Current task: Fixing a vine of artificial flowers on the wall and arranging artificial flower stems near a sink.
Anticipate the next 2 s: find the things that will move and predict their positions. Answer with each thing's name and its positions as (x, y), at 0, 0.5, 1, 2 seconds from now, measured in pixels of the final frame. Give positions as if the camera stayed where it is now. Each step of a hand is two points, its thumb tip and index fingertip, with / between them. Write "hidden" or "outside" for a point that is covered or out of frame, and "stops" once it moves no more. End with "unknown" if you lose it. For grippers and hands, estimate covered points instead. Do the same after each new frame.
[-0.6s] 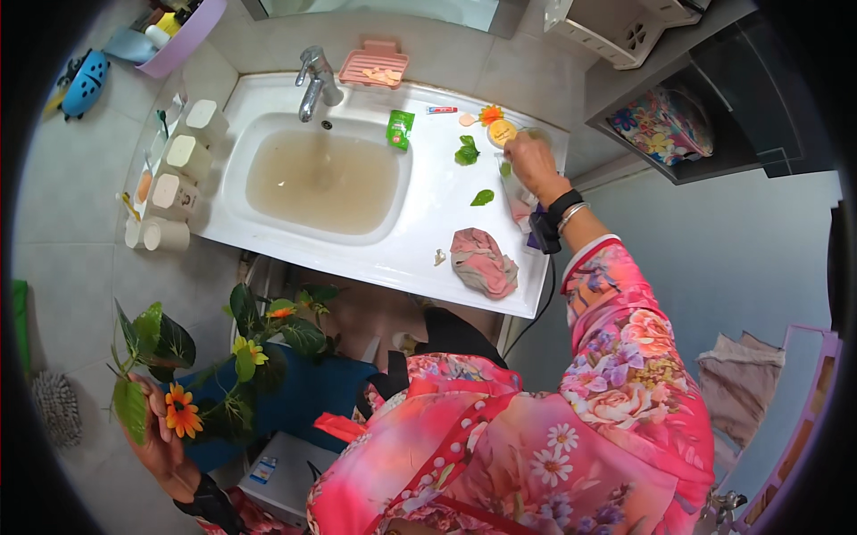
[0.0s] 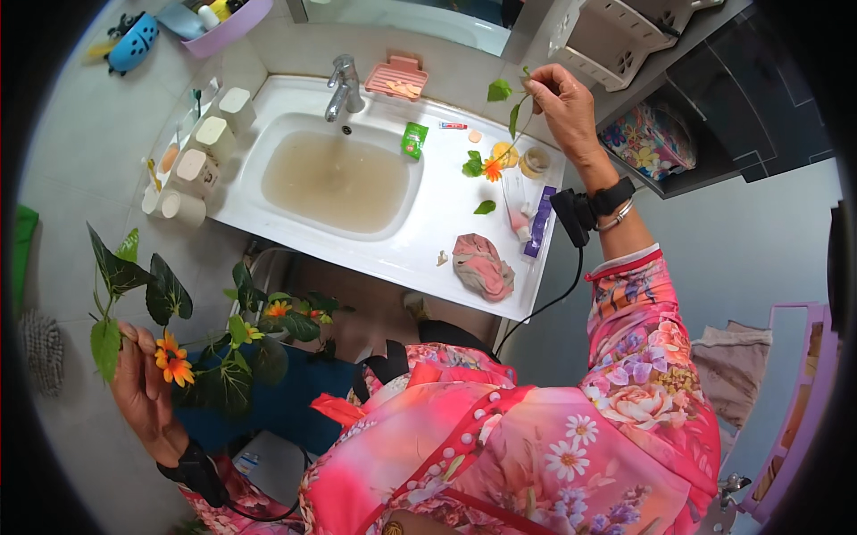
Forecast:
long artificial flower vine: (208, 341) (167, 385) (184, 422) (211, 433)
short stem with one orange flower: (510, 123) (399, 169) (259, 324) (190, 389)
left hand: (121, 335)/(131, 326) (114, 390)/(116, 380) (104, 387)/(114, 385) (108, 366)/(125, 350)
right hand: (526, 79)/(528, 78) (430, 65)/(431, 72) (194, 220)/(198, 219) (86, 354)/(93, 331)

